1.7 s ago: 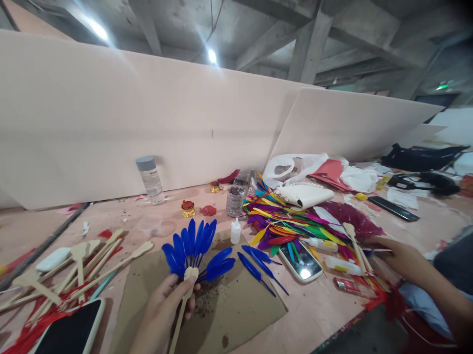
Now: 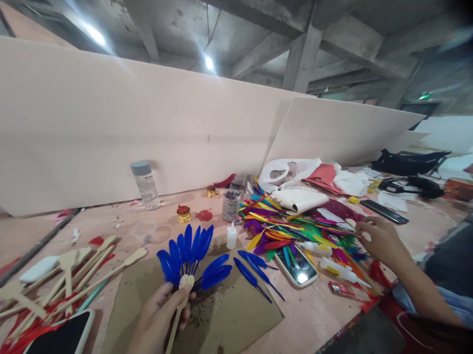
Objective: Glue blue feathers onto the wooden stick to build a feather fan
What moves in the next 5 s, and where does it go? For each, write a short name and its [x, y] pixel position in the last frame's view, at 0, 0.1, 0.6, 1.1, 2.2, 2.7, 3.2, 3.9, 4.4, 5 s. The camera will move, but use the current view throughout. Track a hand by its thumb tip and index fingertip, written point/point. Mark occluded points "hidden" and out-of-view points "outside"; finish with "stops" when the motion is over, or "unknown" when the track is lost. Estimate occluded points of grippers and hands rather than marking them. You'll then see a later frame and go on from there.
right hand: [358, 234]/[355, 233] [358, 236]/[349, 235] [344, 233]/[335, 233] [353, 228]/[350, 232] [292, 237]/[288, 236] unknown

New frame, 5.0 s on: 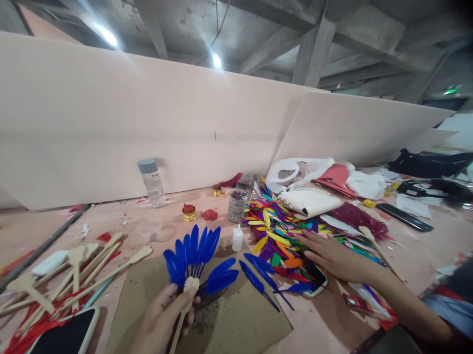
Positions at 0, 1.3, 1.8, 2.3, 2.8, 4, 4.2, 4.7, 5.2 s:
blue feather fan on wooden stick: [192, 281] [192, 283] [192, 282] [192, 283] [191, 282] [183, 282] [183, 282] [180, 286] [187, 290]
blue feather: [299, 288] [299, 288] [299, 288] [299, 288] [299, 288] [286, 293] [294, 275] [245, 231] [235, 242]
pile of multicolored feathers: hidden [287, 240] [285, 230] [289, 226] [295, 229] stops

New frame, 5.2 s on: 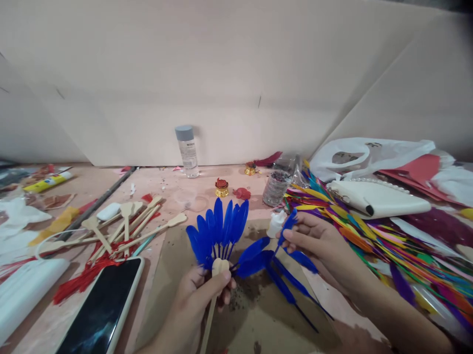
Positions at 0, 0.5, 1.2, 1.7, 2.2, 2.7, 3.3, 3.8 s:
blue feather fan on wooden stick: [220, 264] [222, 266] [220, 264] [220, 263] [224, 267] [229, 275] stops
blue feather: [304, 261] [304, 261] [297, 253] [300, 236] [289, 233] [276, 251] [275, 254] [273, 257]
blue feather: [285, 229] [279, 234] [295, 278] [295, 278] [295, 278] [295, 278] [295, 278] hidden
left hand: [233, 270]/[229, 280] [234, 273]/[229, 284] [232, 271]/[227, 284] [232, 267]/[228, 283] [234, 266]/[233, 279] [239, 276]/[241, 288] [239, 276]/[237, 289] [239, 277]/[233, 295]
right hand: [281, 231]/[283, 226] [284, 229]/[283, 243] [300, 256]/[300, 262] [296, 239]/[299, 241] [289, 227]/[292, 224] [275, 250]/[283, 244] [273, 251]/[281, 249] [271, 254]/[279, 254]

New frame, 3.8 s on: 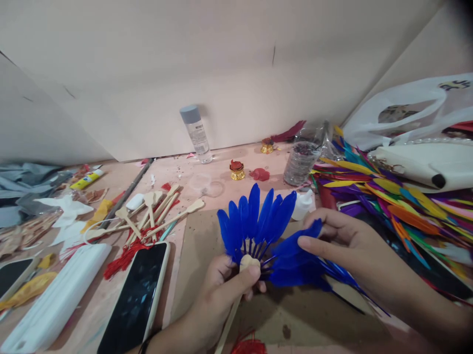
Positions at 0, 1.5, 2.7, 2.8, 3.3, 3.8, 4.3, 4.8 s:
blue feather fan on wooden stick: [250, 261] [262, 274] [261, 273] [262, 273] [260, 270] [256, 263] [249, 258] [243, 261]
blue feather: [298, 242] [304, 250] [300, 249] [300, 249] [302, 247] [327, 221] [361, 228] [254, 305]
left hand: [260, 263]/[254, 279] [281, 277]/[275, 314] [280, 276]/[274, 312] [280, 274]/[275, 311] [276, 274]/[272, 305] [267, 266]/[268, 285] [257, 265]/[239, 235] [275, 286]/[272, 281]
right hand: [296, 239]/[305, 238] [277, 264]/[279, 270] [276, 269]/[277, 272] [276, 268]/[278, 274] [279, 262]/[276, 265] [300, 231]/[299, 234] [309, 238]/[314, 237] [286, 309]/[244, 278]

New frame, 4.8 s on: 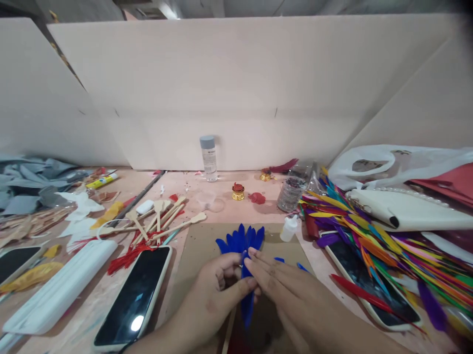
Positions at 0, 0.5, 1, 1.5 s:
blue feather: [247, 293] [229, 253] [229, 259] [242, 283]
left hand: [263, 281]/[261, 279] [243, 250]/[242, 251] [231, 243]/[240, 264] [253, 265]/[252, 273]
right hand: [271, 307]/[242, 267] [284, 238]/[285, 227] [292, 222]/[285, 227] [292, 234]/[293, 236]

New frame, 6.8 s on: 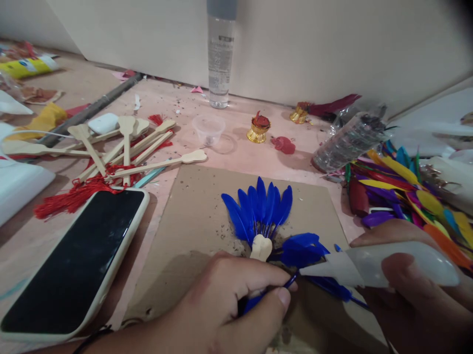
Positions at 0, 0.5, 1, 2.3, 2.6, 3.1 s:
small white glue bottle: hidden hidden [381, 219] [384, 196] stops
blue feather: [257, 300] [258, 301] [260, 303] [260, 232] [334, 322] [383, 241]
left hand: [294, 293]/[319, 316] [297, 295]/[310, 309] [289, 307]/[302, 302] [293, 256]/[284, 272] unknown

